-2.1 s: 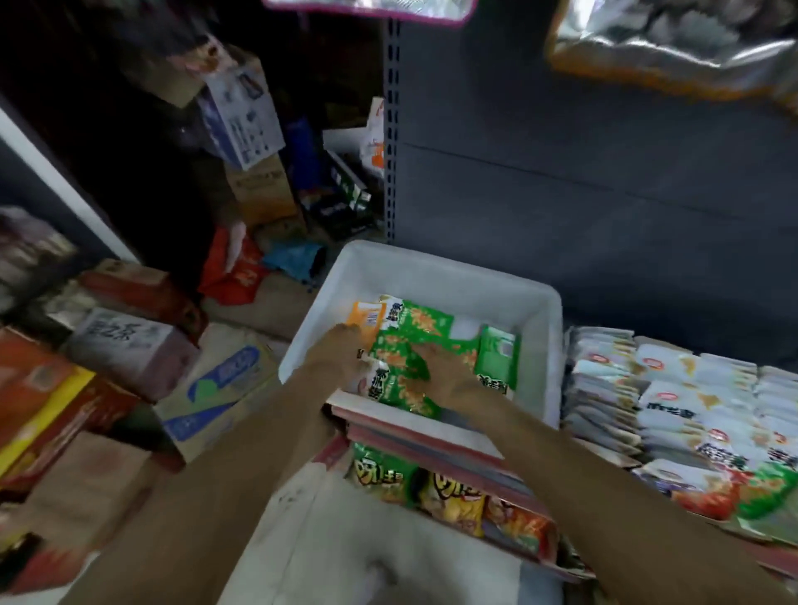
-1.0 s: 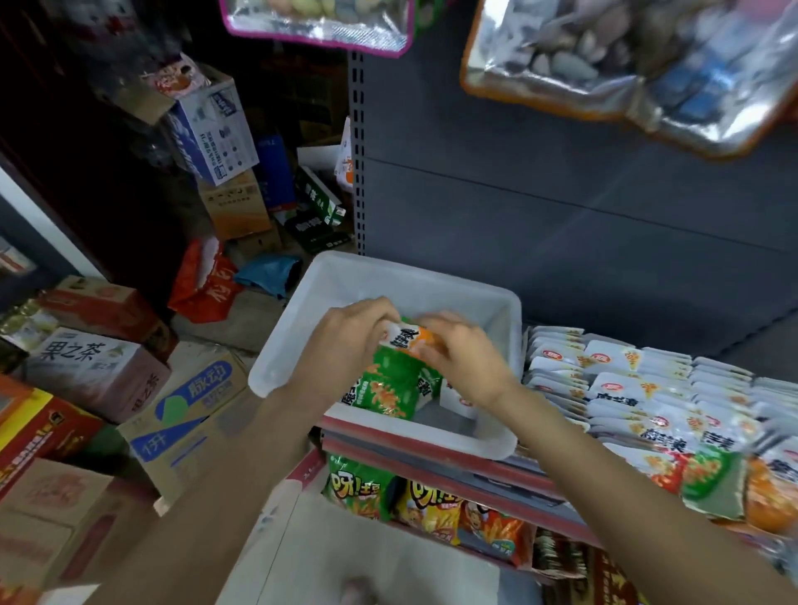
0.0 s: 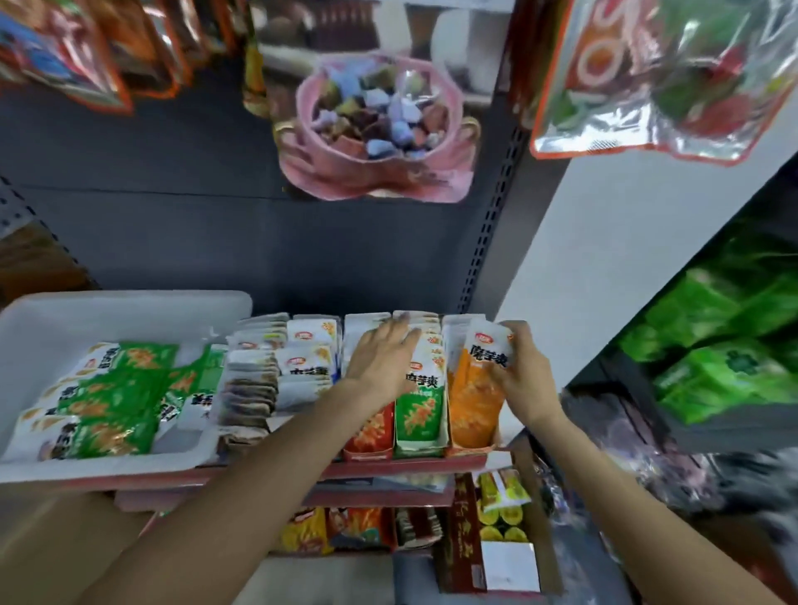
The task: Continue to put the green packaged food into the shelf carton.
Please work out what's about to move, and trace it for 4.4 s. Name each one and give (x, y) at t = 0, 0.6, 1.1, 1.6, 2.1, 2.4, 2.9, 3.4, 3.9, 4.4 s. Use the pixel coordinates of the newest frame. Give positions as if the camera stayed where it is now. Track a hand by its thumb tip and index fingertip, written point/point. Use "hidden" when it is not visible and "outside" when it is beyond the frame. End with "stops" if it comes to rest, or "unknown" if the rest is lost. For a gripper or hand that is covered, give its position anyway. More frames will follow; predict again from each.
orange snack packet: (478, 384) (468, 410) stops
green snack packet: (206, 380) (206, 380) (206, 380) (206, 380) (184, 394) (190, 383) (126, 372) (225, 335) (442, 328) (417, 405)
left hand: (418, 379)/(420, 317) (396, 332)/(400, 301) (117, 367)/(122, 349) (109, 435)/(107, 387) (113, 429)/(108, 386) (113, 429)/(109, 385) (98, 406)/(95, 365) (211, 358)/(210, 352) (372, 378)/(373, 323) (357, 366)/(366, 337)
right hand: (490, 362)/(497, 327) (437, 351)/(436, 321) (163, 380)/(157, 358) (170, 418)/(206, 367) (157, 448)/(183, 403) (160, 431)/(195, 382) (139, 360)/(139, 375) (238, 326)/(238, 306) (460, 323)/(462, 310) (431, 370)/(413, 340)

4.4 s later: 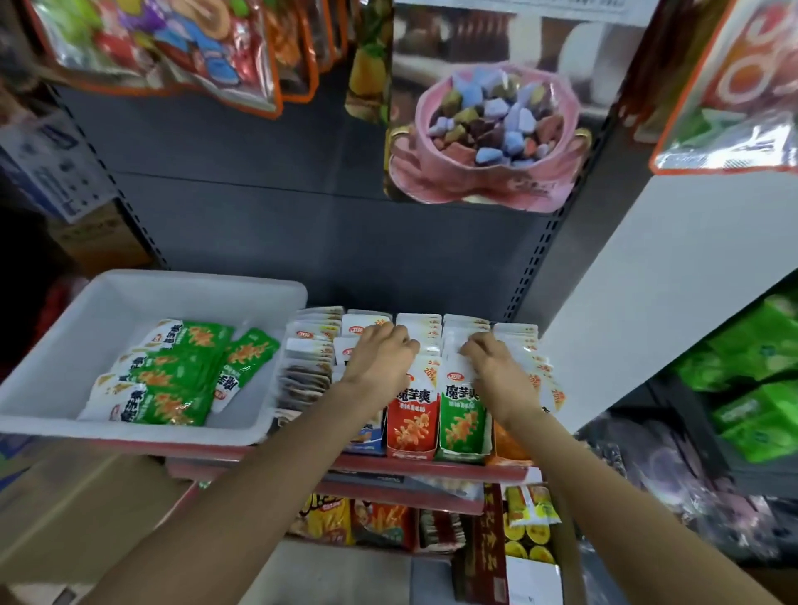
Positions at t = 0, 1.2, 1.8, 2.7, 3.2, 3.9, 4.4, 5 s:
green snack packet: hidden (159, 400) (159, 371) (475, 354) (464, 400) (461, 419) stops
green snack packet: hidden hidden hidden (147, 406) (147, 406) (147, 406) (147, 406) (105, 411)
left hand: (407, 364)/(417, 337) (119, 393)/(116, 386) (115, 338)/(119, 338) (414, 403)/(423, 342) (411, 373)/(429, 332) (356, 334)/(362, 319) unknown
right hand: (479, 376)/(463, 343) (162, 411)/(164, 394) (154, 365)/(157, 356) (497, 344)/(508, 311) (476, 369)/(470, 342) (404, 332)/(394, 319) (155, 385)/(168, 377) (92, 433)/(105, 428)

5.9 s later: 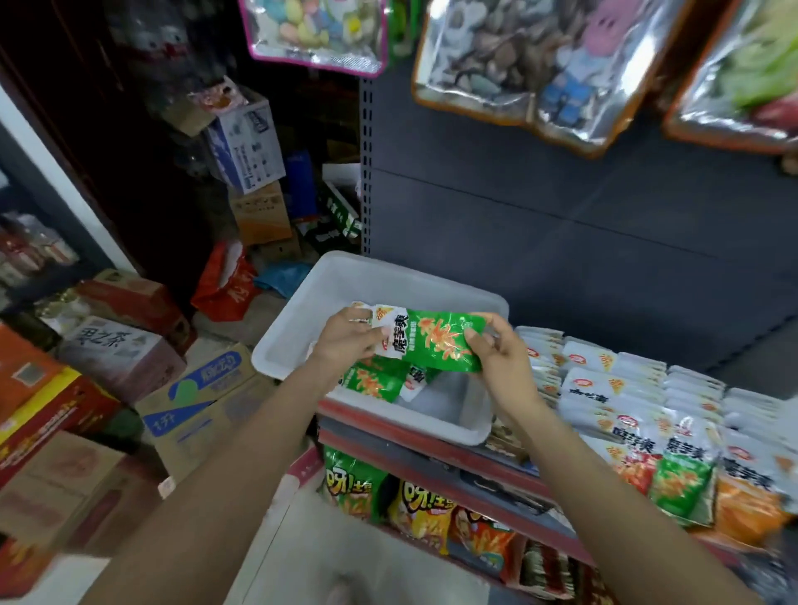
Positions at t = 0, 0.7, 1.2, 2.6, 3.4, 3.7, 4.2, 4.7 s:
green snack packet: (426, 338) (728, 411) (699, 473) (680, 480) (680, 480) (680, 480) (680, 480) hidden
green snack packet: hidden (391, 387) (391, 387) (360, 377) (395, 324) (488, 325) (770, 402) (715, 470)
left hand: (388, 329)/(377, 316) (728, 381)/(744, 378) (720, 407)/(726, 402) (345, 364)/(335, 349) (383, 295)/(385, 293) (475, 306)/(474, 298) (682, 446)/(674, 372) (653, 447)/(671, 390)
right hand: (460, 332)/(457, 323) (747, 435)/(756, 438) (738, 438)/(730, 434) (378, 397)/(373, 342) (400, 323)/(395, 314) (495, 323)/(496, 307) (777, 393)/outside (724, 443)/(730, 408)

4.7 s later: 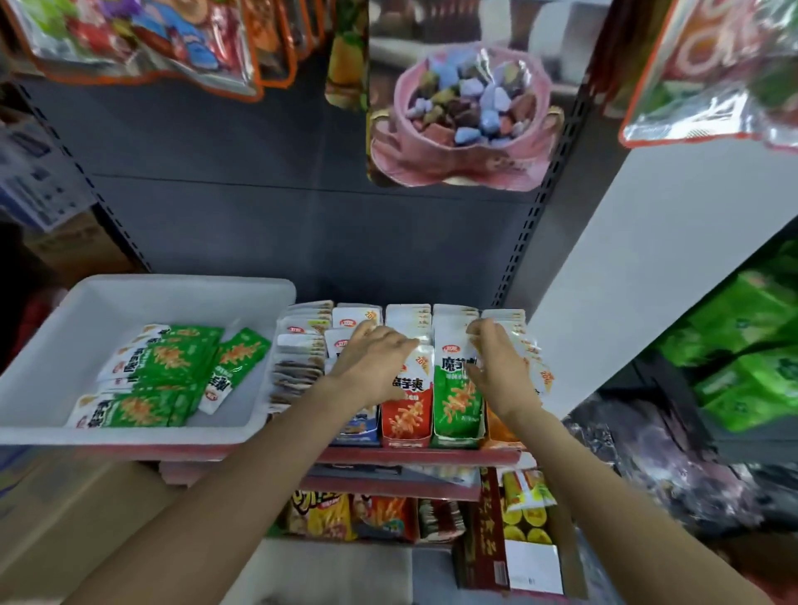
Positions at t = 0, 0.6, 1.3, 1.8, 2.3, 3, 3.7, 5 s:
green snack packet: (458, 390) (444, 409) (444, 409) (444, 409) (444, 409) (444, 409) hidden hidden
green snack packet: (125, 410) (125, 410) (125, 410) (125, 410) (130, 403) (220, 320) (461, 376) (457, 405)
left hand: (411, 387)/(422, 329) (335, 331)/(343, 313) (89, 401)/(73, 408) (131, 416)/(116, 378) (67, 378)/(68, 374) (206, 273)/(210, 250) (402, 368)/(403, 333) (190, 355)/(191, 337)
right hand: (470, 363)/(468, 330) (379, 331)/(372, 305) (136, 415)/(148, 366) (168, 408)/(187, 369) (177, 405)/(190, 377) (233, 308)/(222, 298) (478, 345)/(478, 320) (243, 351)/(229, 329)

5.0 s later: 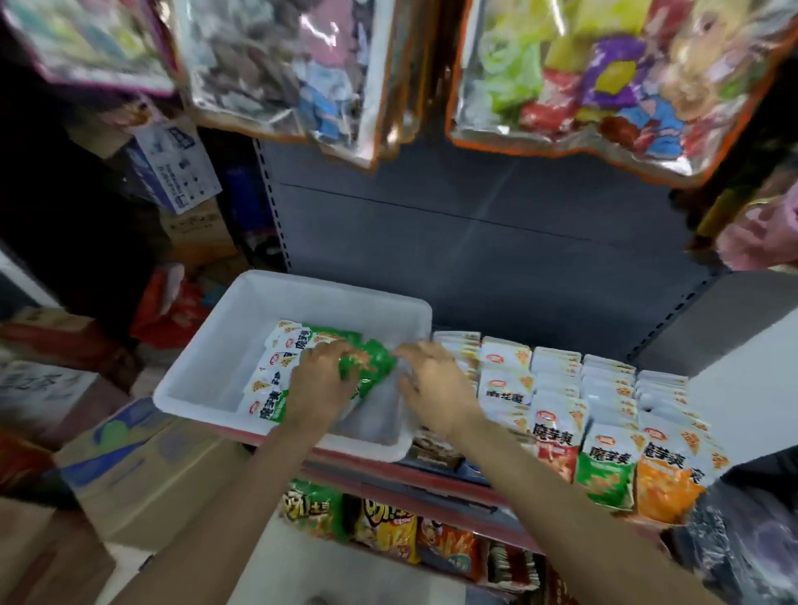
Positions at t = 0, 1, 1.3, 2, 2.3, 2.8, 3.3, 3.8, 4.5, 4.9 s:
green snack packet: (268, 402) (305, 398) (300, 372) (593, 374) (612, 444) (607, 466) (607, 475) stops
green snack packet: hidden hidden hidden hidden (333, 366) (333, 366) (333, 366) (315, 357) (292, 345) (293, 335)
left hand: (350, 366)/(350, 348) (249, 355)/(253, 354) (264, 321)/(268, 329) (582, 336)/(580, 327) (617, 396)/(619, 385) (612, 427)/(610, 419) (605, 399)/(608, 385) (333, 357)/(329, 348) (270, 343)/(270, 341) (274, 303)/(284, 307)
right hand: (408, 374)/(392, 349) (319, 402)/(318, 380) (292, 359)/(293, 346) (616, 363)/(614, 353) (648, 418)/(651, 406) (646, 440)/(636, 418) (608, 420)/(598, 406) (369, 358)/(365, 338) (339, 393)/(355, 370) (313, 333)/(321, 305)

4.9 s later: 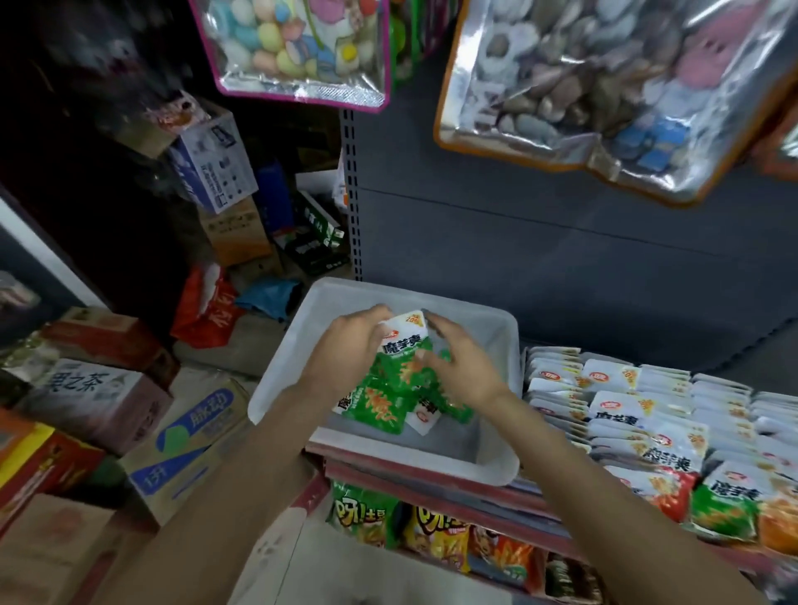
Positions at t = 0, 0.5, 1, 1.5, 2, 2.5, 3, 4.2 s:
green snack packet: (404, 353) (694, 369) outside (797, 457) (764, 472) hidden hidden hidden
left hand: (385, 319)/(393, 323) (643, 333)/(655, 336) (789, 392)/(788, 399) (776, 421)/(778, 415) (748, 447)/(740, 443) (725, 426)/(724, 414) (442, 372)/(448, 379) (400, 358)/(385, 342)
right hand: (417, 349)/(420, 319) (696, 360)/(695, 365) outside outside/(794, 427) (779, 463)/(772, 456) (755, 442)/(739, 436) (495, 385)/(483, 373) (435, 382)/(441, 380)

